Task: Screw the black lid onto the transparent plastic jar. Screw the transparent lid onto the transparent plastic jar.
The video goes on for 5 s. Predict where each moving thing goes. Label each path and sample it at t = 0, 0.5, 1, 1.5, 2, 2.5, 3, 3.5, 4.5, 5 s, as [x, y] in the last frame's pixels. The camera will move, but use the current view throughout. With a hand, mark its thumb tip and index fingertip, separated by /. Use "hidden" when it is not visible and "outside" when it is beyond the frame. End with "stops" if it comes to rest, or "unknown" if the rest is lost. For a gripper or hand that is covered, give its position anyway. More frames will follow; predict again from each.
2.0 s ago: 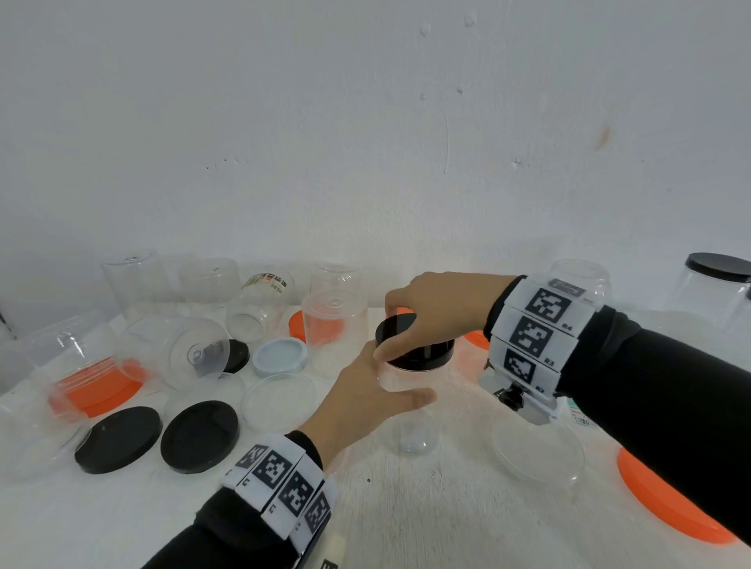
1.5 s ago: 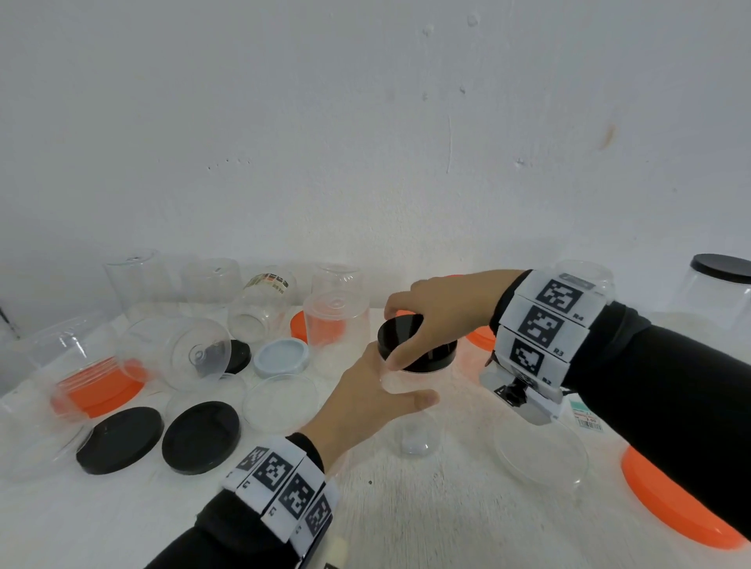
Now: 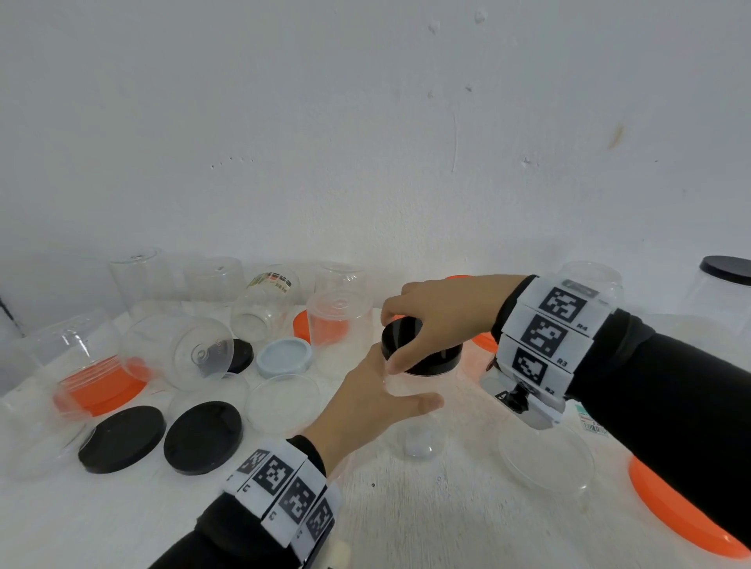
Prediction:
black lid: [421, 346] [418, 348] [414, 345] [522, 342] [733, 212] [665, 283] [665, 267] stops
tall transparent jar: [420, 411] [418, 410] [419, 408] [507, 409] [702, 270] [651, 325] [653, 312] stops
left hand: [445, 396]/[414, 338] [441, 394]/[410, 338] [438, 402]/[416, 338] [322, 413]/[294, 375] [325, 410]/[283, 372] [324, 416]/[281, 377] [324, 412]/[285, 376] [328, 412]/[289, 381] [399, 415]/[371, 366] [355, 397]/[334, 363]
right hand: [384, 370]/[379, 326] [393, 368]/[384, 326] [389, 363]/[384, 317] [499, 385]/[477, 299] [690, 235]/[725, 180] [640, 300]/[642, 256] [645, 292]/[657, 267] [650, 321]/[654, 289] [733, 453]/[723, 380] [719, 447]/[726, 377]

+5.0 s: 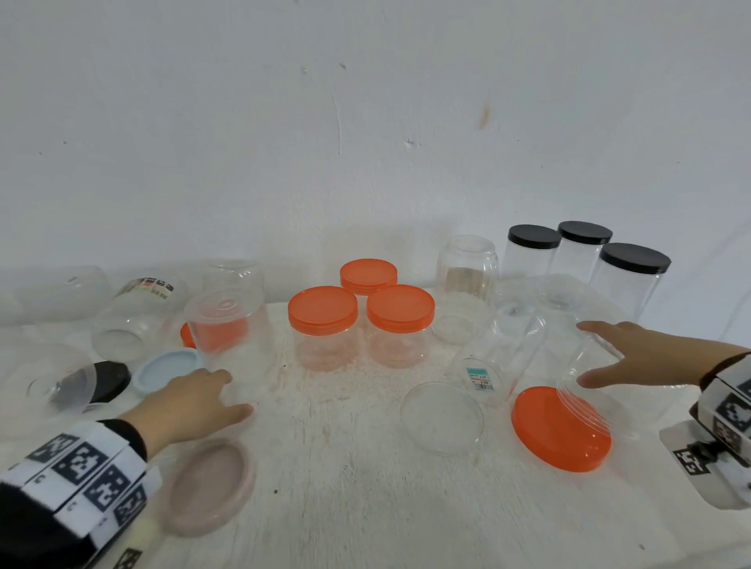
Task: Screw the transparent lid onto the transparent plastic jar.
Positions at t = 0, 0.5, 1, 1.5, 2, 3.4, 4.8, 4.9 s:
transparent lid: hidden hidden [170, 410] [138, 371] [156, 351] [269, 348] [311, 360] [310, 361]
wide transparent jar: [230, 334] [230, 334] [227, 328] [222, 327] [253, 352] [318, 400] [314, 410] [315, 411]
left hand: [253, 403]/[229, 370] [218, 415]/[180, 389] [215, 414]/[175, 372] [139, 340]/[125, 340] [142, 319]/[162, 326] [289, 346]/[266, 308] [313, 425]/[296, 340] [316, 420]/[301, 342]
right hand: [573, 383]/[577, 323] [419, 321]/[417, 278] [206, 346]/[228, 290] [212, 351]/[204, 268] [250, 365]/[290, 319] [317, 442]/[337, 354] [300, 411]/[294, 320] [288, 411]/[278, 332]

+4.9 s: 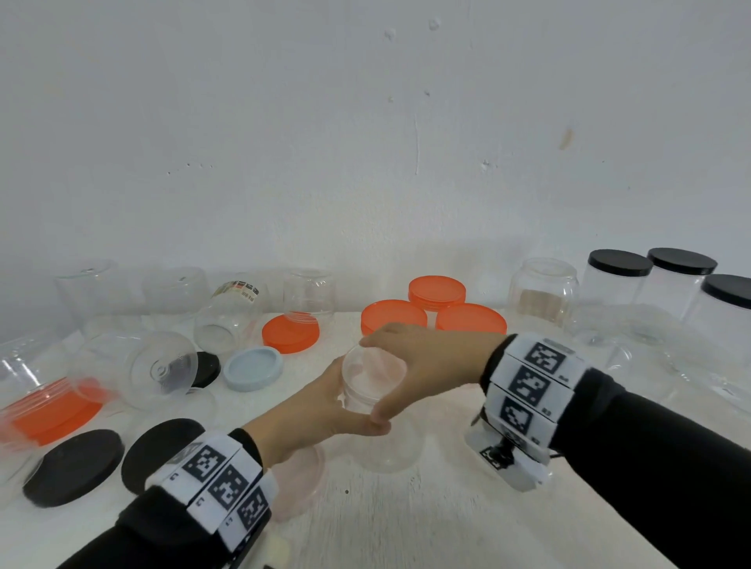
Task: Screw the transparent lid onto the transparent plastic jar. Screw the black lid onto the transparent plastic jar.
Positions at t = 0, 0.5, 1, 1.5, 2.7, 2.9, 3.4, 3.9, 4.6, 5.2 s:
transparent lid: [383, 371] [385, 371] [384, 370] [385, 370] [385, 373] [384, 372] [385, 370] [329, 322] [337, 291] [351, 285]
wide transparent jar: [385, 419] [386, 419] [386, 420] [386, 421] [386, 422] [384, 421] [385, 419] [330, 361] [337, 322] [352, 315]
left hand: [392, 428]/[377, 351] [391, 423]/[373, 357] [391, 423]/[370, 353] [390, 423]/[372, 355] [390, 423]/[370, 357] [392, 424]/[371, 360] [388, 429]/[369, 353] [345, 365]/[331, 326] [347, 317]/[312, 318] [311, 352]/[304, 337]
right hand: [368, 415]/[357, 340] [346, 403]/[360, 342] [355, 401]/[365, 343] [355, 401]/[365, 344] [354, 406]/[353, 339] [352, 402]/[354, 341] [413, 387]/[409, 336] [576, 441]/[511, 378] [573, 403]/[512, 373] [581, 415]/[517, 363]

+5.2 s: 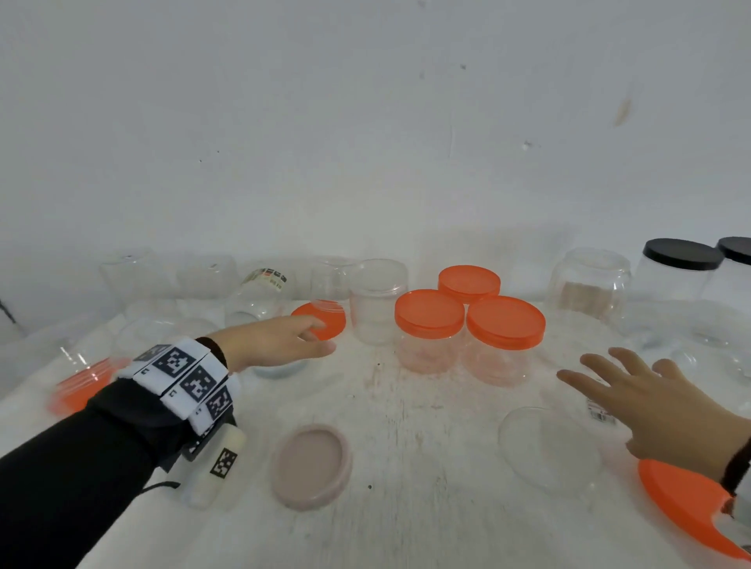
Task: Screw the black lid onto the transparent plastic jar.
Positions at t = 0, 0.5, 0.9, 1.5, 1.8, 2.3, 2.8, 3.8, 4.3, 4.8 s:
black lid: [191, 441] [194, 443] [194, 443] [213, 445] [218, 418] [289, 371] [373, 360] [471, 373] [474, 384] [475, 393]
tall transparent jar with barcode label: [634, 385] [600, 370] [469, 372] [391, 378] [374, 385] [429, 391] [444, 427] [492, 482] [497, 490] [496, 499]
left hand: [335, 344]/[328, 328] [234, 450]/[230, 388] [224, 456]/[224, 389] [239, 472]/[252, 398] [249, 430]/[243, 367] [321, 346]/[319, 315] [403, 336]/[395, 327] [488, 381]/[450, 311] [497, 399]/[447, 321] [511, 430]/[410, 305]
right hand: [627, 423]/[554, 363] [583, 461]/[557, 350] [505, 407]/[520, 311] [425, 405]/[442, 363] [413, 403]/[425, 407] [419, 470]/[433, 390] [426, 503]/[442, 405] [423, 472]/[449, 364] [423, 469]/[457, 360] [425, 471]/[447, 362]

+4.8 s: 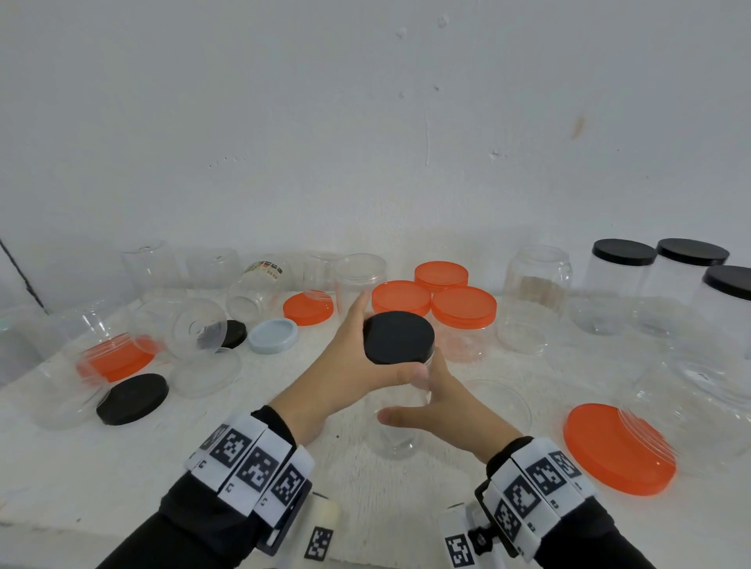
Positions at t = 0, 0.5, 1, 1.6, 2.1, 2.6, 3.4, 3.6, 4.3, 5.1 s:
left hand: [433, 373]/[372, 284] [415, 394]/[391, 330] [414, 391]/[392, 327] [414, 391]/[390, 327] [414, 390]/[387, 329] [414, 391]/[389, 328] stops
right hand: [374, 411]/[404, 333] [390, 420]/[409, 337] [374, 357]/[372, 297] [376, 368]/[364, 337] [372, 371]/[360, 314] [370, 374]/[365, 333] [355, 364]/[381, 332] [370, 370]/[373, 339] [362, 368]/[378, 341] [368, 368]/[349, 326]

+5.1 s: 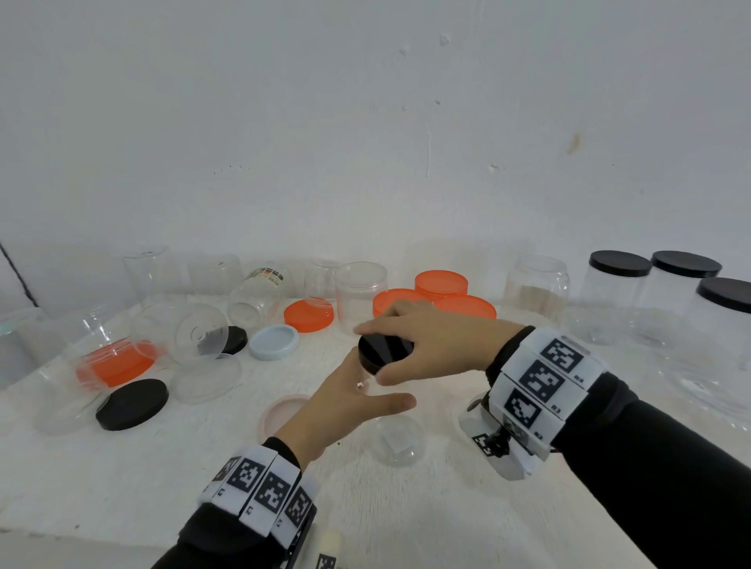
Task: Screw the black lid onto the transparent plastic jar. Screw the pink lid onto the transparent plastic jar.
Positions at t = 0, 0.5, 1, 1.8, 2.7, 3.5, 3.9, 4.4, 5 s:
black lid: [394, 353] [394, 353] [393, 353] [394, 352] [394, 354] [395, 352] [472, 333] [628, 295] [623, 280]
tall transparent jar with barcode label: [397, 414] [396, 414] [396, 414] [395, 414] [397, 414] [398, 415] [467, 391] [613, 346] [608, 329]
pink lid: [285, 421] [285, 421] [285, 421] [285, 421] [285, 421] [296, 420] [300, 420] stops
left hand: [418, 398]/[396, 337] [417, 399]/[395, 337] [416, 399]/[394, 339] [418, 397]/[394, 336] [417, 395]/[392, 338] [374, 427]/[360, 370] [323, 438]/[313, 388] stops
right hand: [371, 374]/[352, 333] [367, 377]/[347, 335] [370, 378]/[347, 334] [361, 373]/[355, 330] [373, 373]/[346, 334] [369, 365]/[360, 326] [448, 348]/[440, 294] [594, 300]/[628, 269] [614, 287]/[617, 295]

